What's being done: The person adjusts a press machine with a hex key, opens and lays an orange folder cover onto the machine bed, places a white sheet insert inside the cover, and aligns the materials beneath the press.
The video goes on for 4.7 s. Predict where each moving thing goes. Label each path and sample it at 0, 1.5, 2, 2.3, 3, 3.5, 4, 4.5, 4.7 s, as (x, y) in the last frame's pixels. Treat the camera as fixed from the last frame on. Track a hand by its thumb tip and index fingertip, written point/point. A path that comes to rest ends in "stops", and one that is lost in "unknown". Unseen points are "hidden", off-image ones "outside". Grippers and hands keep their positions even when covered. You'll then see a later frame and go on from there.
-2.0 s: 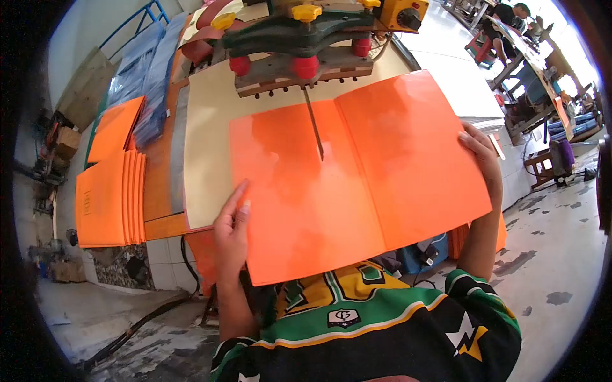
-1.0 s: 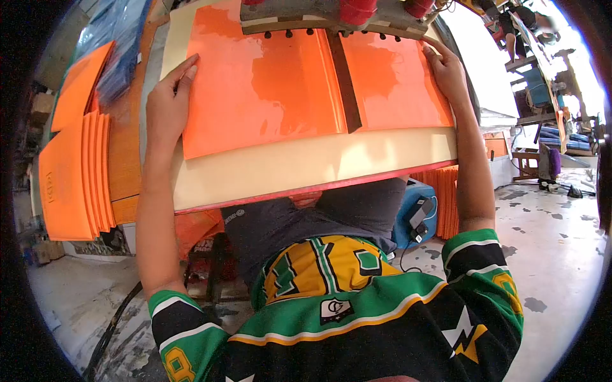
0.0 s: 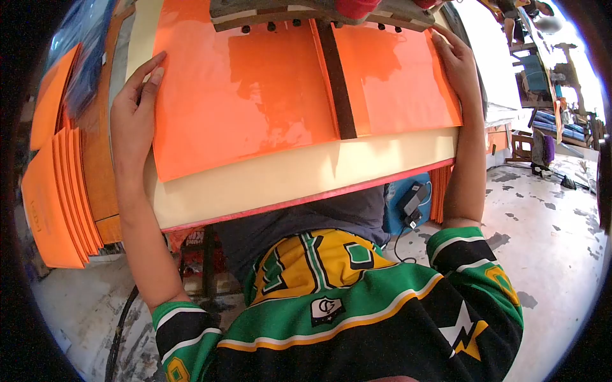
orange folder cover: (320, 81) (324, 81) (321, 81) (323, 79) (313, 72) stops
right hand: (435, 35)/(430, 24) (442, 36)/(435, 26) (441, 35)/(434, 27) (440, 36)/(436, 27) (434, 34)/(428, 23) (434, 34)/(429, 23) (435, 34)/(428, 22) (435, 35)/(433, 25) (442, 41)/(442, 29)

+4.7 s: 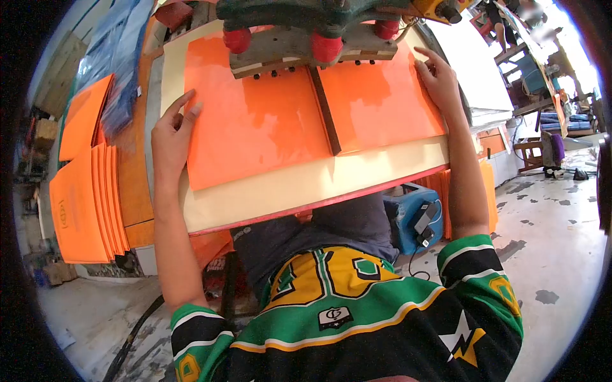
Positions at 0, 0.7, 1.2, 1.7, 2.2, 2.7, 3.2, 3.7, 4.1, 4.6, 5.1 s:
orange folder cover: (314, 103) (309, 103) (285, 97) (268, 89) (270, 93) (275, 84) (297, 100) (277, 97) (267, 91) (290, 99) (311, 98)
left hand: (197, 104)/(190, 93) (198, 108)/(191, 94) (195, 74)/(191, 55) (208, 80)/(208, 58) (204, 84)/(205, 59) (205, 83)/(205, 59) (203, 87)/(203, 62) (201, 87)/(203, 62) (203, 82)/(205, 57) (206, 75)/(208, 58) (202, 75)/(204, 59)
right hand: (420, 62)/(420, 51) (347, 96)/(352, 58) (347, 97)/(349, 65) (381, 117)/(370, 83) (380, 112)/(366, 100) (378, 119)/(367, 108) (410, 146)/(405, 132) (390, 133)/(379, 120) (378, 124)/(361, 107) (358, 94)/(357, 80) (393, 124)/(390, 98)

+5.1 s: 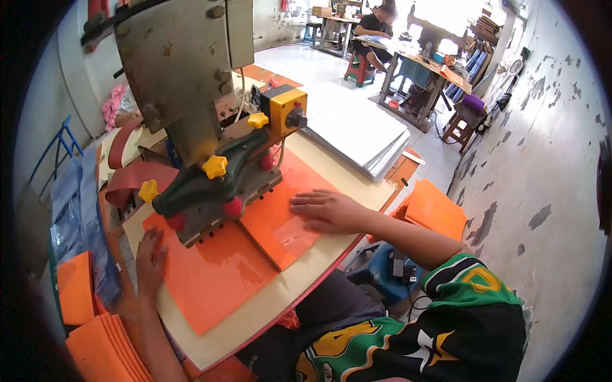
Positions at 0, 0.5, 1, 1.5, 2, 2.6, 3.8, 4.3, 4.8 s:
left hand: (163, 247)/(158, 233) (175, 294)/(166, 280) (226, 320)/(214, 305) (215, 318)/(209, 308) (209, 320)/(204, 313) (209, 325)/(206, 322) unknown
right hand: (307, 226)/(294, 209) (331, 211)/(323, 195) (335, 204)/(330, 195) (336, 200)/(333, 192) (338, 198)/(333, 191) (342, 203)/(342, 204) stops

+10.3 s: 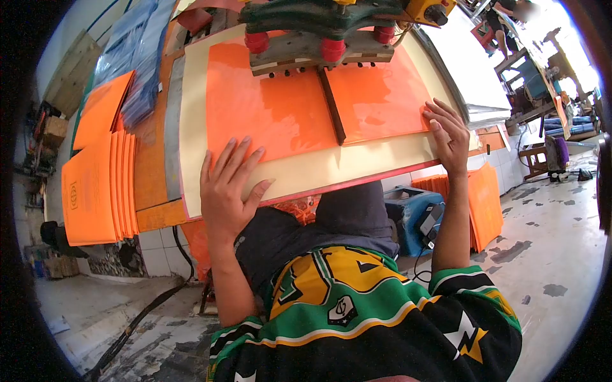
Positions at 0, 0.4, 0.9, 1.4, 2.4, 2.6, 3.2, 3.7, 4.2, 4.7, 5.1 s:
white sheet insert: (467, 69) (467, 69) (467, 69) (467, 69) (467, 69) (467, 69) (470, 67) (474, 61) (474, 93) (452, 122) (436, 128)
right hand: (432, 120)/(427, 112) (433, 120)/(427, 113) (433, 119)/(427, 111) (433, 119)/(427, 111) (462, 109)/(460, 102) (471, 104)/(482, 90) (467, 111)/(477, 95) (502, 106)/(503, 105) (478, 134)/(473, 133) (437, 126)/(420, 126) (487, 93)/(493, 91)

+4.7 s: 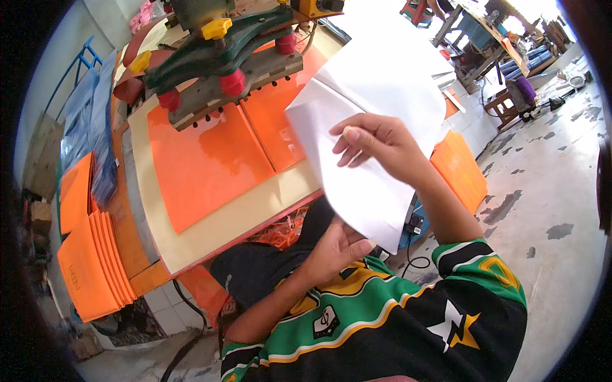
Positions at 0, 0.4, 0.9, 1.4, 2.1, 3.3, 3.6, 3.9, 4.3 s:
white sheet insert: (368, 115) (368, 122) (374, 131) (403, 136) (393, 154) (406, 148) (400, 160) (387, 163) (372, 167)
left hand: (370, 242)/(358, 199) (362, 234)/(358, 208) (347, 219)/(347, 210) (356, 222)/(357, 207) (319, 226)/(303, 192) (336, 203)/(308, 170) (318, 213)/(296, 176) (300, 222)/(282, 187) (275, 219)/(264, 186)
right hand: (351, 126)/(339, 131) (419, 64)/(426, 60) (422, 68)/(426, 73) (485, 70)/(477, 72) (475, 71)/(464, 71) (492, 83)/(478, 75) (500, 86)/(485, 77) (495, 88)/(476, 81) (485, 87)/(473, 87)

